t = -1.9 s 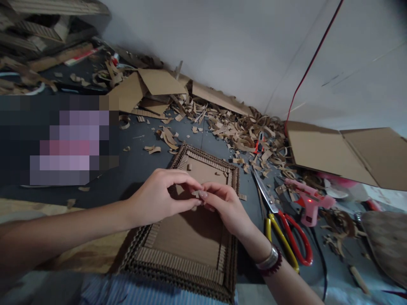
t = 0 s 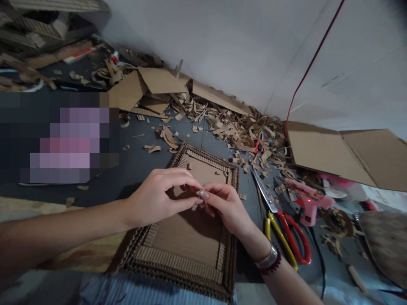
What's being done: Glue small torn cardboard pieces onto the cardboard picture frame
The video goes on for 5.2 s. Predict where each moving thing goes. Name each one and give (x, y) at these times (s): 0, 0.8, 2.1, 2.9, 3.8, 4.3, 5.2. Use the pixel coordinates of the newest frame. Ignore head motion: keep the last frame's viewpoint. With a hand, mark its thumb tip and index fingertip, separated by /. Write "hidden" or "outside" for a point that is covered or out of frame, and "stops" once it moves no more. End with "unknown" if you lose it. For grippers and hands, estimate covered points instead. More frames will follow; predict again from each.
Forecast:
small torn cardboard strip: (199, 197) (200, 197) (202, 194) (241, 159) (219, 189) (200, 212) (194, 203)
left hand: (199, 197)/(204, 193) (200, 198)/(203, 194) (199, 188)/(198, 189) (196, 184)/(197, 188) (200, 189)/(200, 187) (199, 204)/(195, 206) (196, 193)/(195, 201)
right hand: (199, 192)/(195, 198) (206, 191)/(199, 197) (202, 190)/(197, 196) (249, 169)/(243, 160) (221, 183)/(218, 177) (203, 198)/(194, 195) (205, 195)/(201, 192)

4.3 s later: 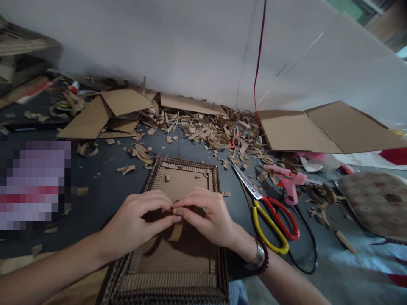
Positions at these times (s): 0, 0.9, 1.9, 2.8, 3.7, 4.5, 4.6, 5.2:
small torn cardboard strip: (177, 225) (170, 218) (172, 221) (172, 219) stops
left hand: (177, 217)/(174, 220) (172, 207)/(173, 216) (170, 208)/(175, 216) (171, 207)/(175, 211) (172, 211)/(178, 209) (171, 207)/(175, 209) stops
right hand: (176, 211)/(168, 211) (177, 208)/(174, 206) (178, 207)/(176, 209) (178, 210)/(174, 211) (177, 207)/(176, 210) (179, 205)/(176, 206) stops

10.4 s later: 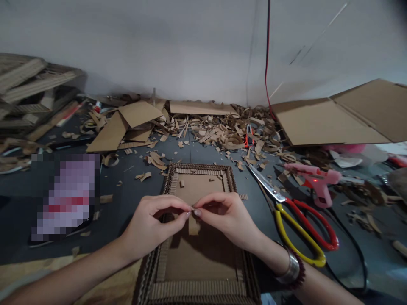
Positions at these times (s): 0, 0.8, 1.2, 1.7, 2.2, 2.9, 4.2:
small torn cardboard strip: (193, 222) (200, 211) (203, 207) (203, 207) (201, 213) (195, 217) (194, 215)
left hand: (188, 213)/(194, 214) (180, 194)/(180, 192) (172, 185)/(170, 183) (172, 200)/(186, 197) (153, 170)/(160, 158) (191, 212)/(194, 211) (189, 210)/(192, 208)
right hand: (194, 213)/(193, 212) (201, 202)/(203, 203) (205, 197)/(206, 197) (205, 196)/(206, 197) (203, 203)/(203, 203) (197, 210)/(192, 211) (195, 210)/(194, 209)

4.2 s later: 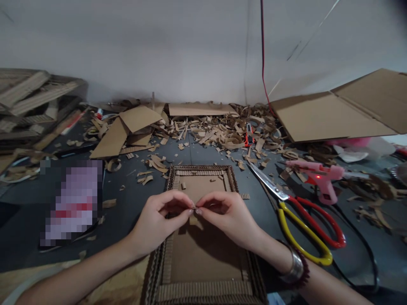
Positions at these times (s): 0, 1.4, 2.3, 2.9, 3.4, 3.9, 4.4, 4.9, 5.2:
left hand: (191, 212)/(193, 209) (193, 211)/(193, 206) (194, 215)/(198, 216) (193, 214)/(195, 217) (196, 214)/(198, 215) (196, 213)/(196, 213) (195, 212)/(196, 211) (192, 211)/(195, 217) (192, 214)/(196, 219)
right hand: (197, 211)/(195, 210) (196, 209)/(193, 211) (199, 215)/(200, 218) (198, 214)/(194, 214) (200, 214)/(195, 215) (195, 212)/(192, 212) (197, 209)/(193, 214) (200, 211)/(194, 219) (201, 214)/(196, 223)

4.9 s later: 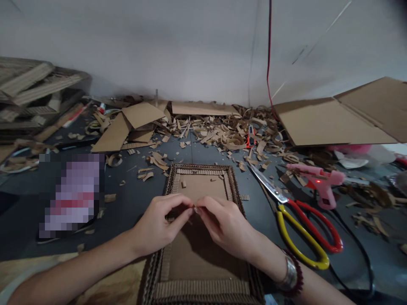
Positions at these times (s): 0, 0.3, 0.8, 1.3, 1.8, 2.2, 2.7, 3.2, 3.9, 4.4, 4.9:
right hand: (200, 210)/(194, 217) (201, 213)/(195, 221) (199, 210)/(195, 209) (202, 211)/(197, 214) (195, 212)/(192, 211) (196, 211)/(193, 214) (195, 213)/(194, 211) (195, 209)/(195, 206) (196, 214)/(201, 215) (197, 207)/(198, 210) (199, 215)/(197, 218)

